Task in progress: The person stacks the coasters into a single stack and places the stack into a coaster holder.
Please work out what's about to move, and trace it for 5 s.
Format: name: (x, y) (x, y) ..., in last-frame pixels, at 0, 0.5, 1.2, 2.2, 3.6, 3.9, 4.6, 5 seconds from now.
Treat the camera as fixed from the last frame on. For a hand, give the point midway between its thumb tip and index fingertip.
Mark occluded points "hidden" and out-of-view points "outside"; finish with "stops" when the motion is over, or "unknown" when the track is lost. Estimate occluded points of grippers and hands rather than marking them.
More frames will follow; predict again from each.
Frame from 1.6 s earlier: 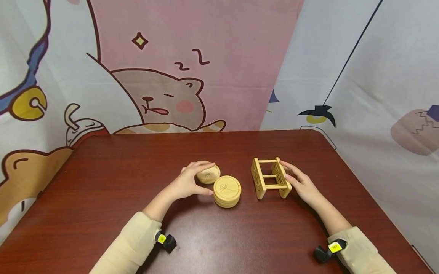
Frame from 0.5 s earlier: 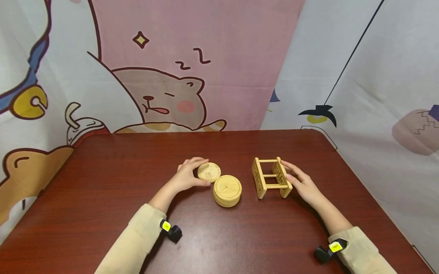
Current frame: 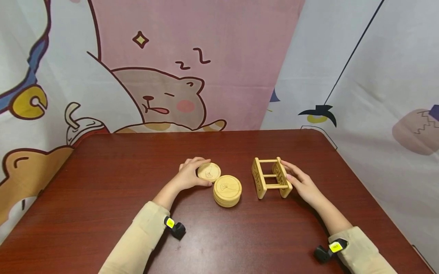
round wooden coaster: (209, 172) (209, 173) (208, 173) (206, 166) (217, 173) (221, 176) (227, 183) (228, 184)
left hand: (216, 172) (216, 173) (215, 173) (213, 167) (224, 175) (228, 179) (233, 184) (234, 186)

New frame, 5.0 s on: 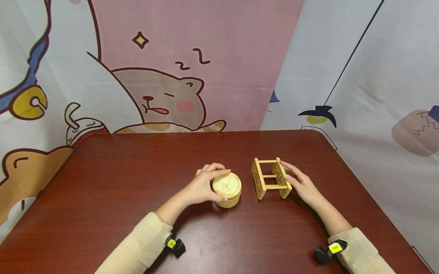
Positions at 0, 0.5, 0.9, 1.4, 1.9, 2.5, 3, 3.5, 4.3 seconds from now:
left hand: (234, 186) (234, 187) (234, 188) (234, 188) (232, 186) (227, 182) (220, 182) (218, 185) (222, 185)
right hand: (289, 169) (289, 169) (289, 169) (289, 169) (289, 169) (293, 166) (300, 161) (288, 168) (258, 190)

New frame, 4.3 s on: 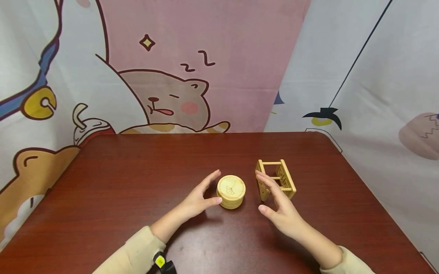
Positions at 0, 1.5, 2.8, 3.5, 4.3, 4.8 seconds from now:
round wooden coaster: (231, 187) (231, 188) (231, 188) (230, 186) (227, 182) (224, 178)
left hand: (225, 186) (234, 185) (237, 186) (235, 185) (231, 182) (227, 177)
right hand: (262, 192) (240, 194) (239, 196) (238, 196) (241, 191) (239, 187)

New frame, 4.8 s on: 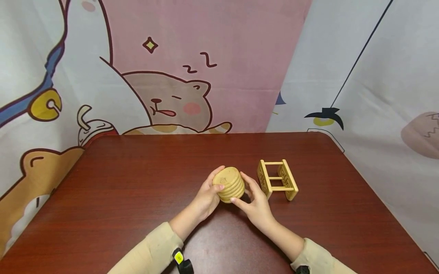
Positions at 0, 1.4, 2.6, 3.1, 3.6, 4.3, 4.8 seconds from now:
round wooden coaster: (226, 178) (220, 184) (220, 189) (221, 190) (221, 191) (225, 196) (225, 195)
stack of round wooden coasters: (229, 185) (227, 188) (228, 190) (229, 192) (229, 193) (234, 197) (234, 197)
left hand: (229, 176) (225, 185) (229, 188) (229, 189) (230, 189) (235, 195) (236, 194)
right hand: (241, 186) (233, 191) (231, 195) (231, 195) (231, 197) (235, 200) (235, 200)

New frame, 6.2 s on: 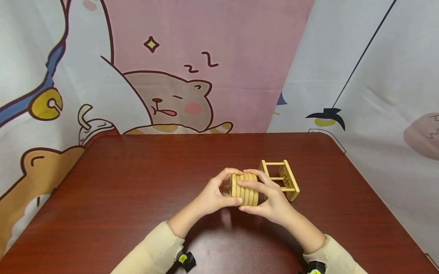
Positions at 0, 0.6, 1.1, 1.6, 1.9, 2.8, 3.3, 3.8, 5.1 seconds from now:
round wooden coaster: (234, 188) (239, 186) (244, 183) (251, 179) (254, 176) (265, 170) (266, 169) (270, 166) (276, 166)
stack of round wooden coasters: (244, 190) (250, 188) (256, 185) (262, 180) (265, 178) (275, 171) (276, 170) (280, 168) (286, 167)
left hand: (247, 188) (253, 187) (259, 185) (264, 179) (269, 177) (279, 169) (281, 168) (285, 166) (290, 165)
right hand: (244, 197) (251, 195) (256, 192) (261, 188) (266, 185) (277, 178) (279, 177) (283, 175) (288, 174)

